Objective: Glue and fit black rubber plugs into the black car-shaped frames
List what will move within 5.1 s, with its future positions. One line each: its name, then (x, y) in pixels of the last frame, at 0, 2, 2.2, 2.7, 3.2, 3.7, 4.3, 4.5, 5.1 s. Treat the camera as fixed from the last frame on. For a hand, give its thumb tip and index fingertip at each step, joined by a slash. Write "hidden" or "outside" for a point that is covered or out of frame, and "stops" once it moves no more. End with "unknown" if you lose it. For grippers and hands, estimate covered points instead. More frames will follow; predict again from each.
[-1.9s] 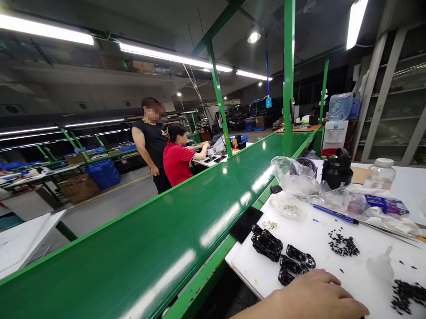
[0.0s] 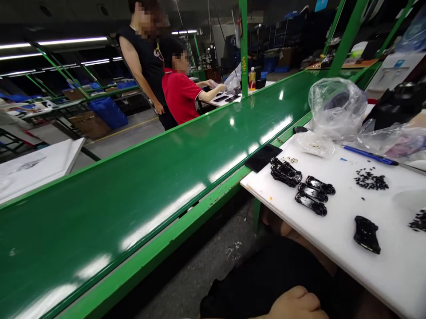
black car-shaped frame: (367, 234) (367, 234) (367, 234) (367, 234) (367, 234) (367, 234) (363, 208) (361, 208) (415, 187)
left hand: outside (232, 153)/(236, 153) (234, 153)/(238, 153) (240, 149)/(241, 153) (292, 147)/(286, 151) (371, 191)/(374, 196) (368, 156)/(351, 158) (368, 164)/(355, 161) (363, 181)/(359, 185)

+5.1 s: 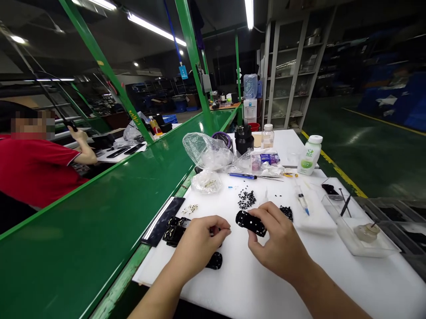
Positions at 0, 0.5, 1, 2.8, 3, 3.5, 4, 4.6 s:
black car-shaped frame: (252, 222) (253, 224) (254, 213) (264, 241) stops
white glue squeeze bottle: (266, 198) (266, 198) hidden hidden (324, 207) (312, 222) (313, 223) (310, 220)
left hand: (229, 230)/(231, 233) (233, 233)/(237, 237) (237, 212)/(241, 204) (268, 242)/(259, 223) (266, 232)/(259, 216) (267, 232)/(262, 220) stops
right hand: (257, 230)/(248, 214) (259, 231)/(248, 213) (257, 220)/(254, 205) unknown

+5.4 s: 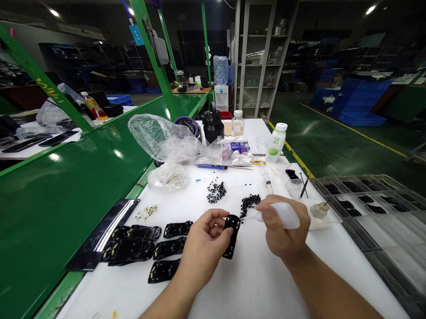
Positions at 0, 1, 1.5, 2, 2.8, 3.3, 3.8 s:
black car-shaped frame: (230, 237) (223, 283) (210, 223) (241, 209) (234, 209) (245, 198) (240, 203)
white glue squeeze bottle: (280, 215) (236, 196) (230, 212) stops
small black rubber plug: hidden (201, 234) (201, 234) (201, 234) (206, 208) (210, 187) (211, 196)
left hand: (233, 229)/(228, 217) (221, 276)/(219, 244) (206, 218)/(194, 206) (180, 232)/(186, 237) (199, 233)/(204, 240) (215, 186)/(207, 185) (209, 197)/(206, 195)
right hand: (262, 206)/(257, 214) (235, 199)/(233, 192) (223, 229)/(228, 230) (240, 213)/(240, 210) (234, 213)/(233, 212) (250, 200)/(248, 196) (243, 206)/(242, 199)

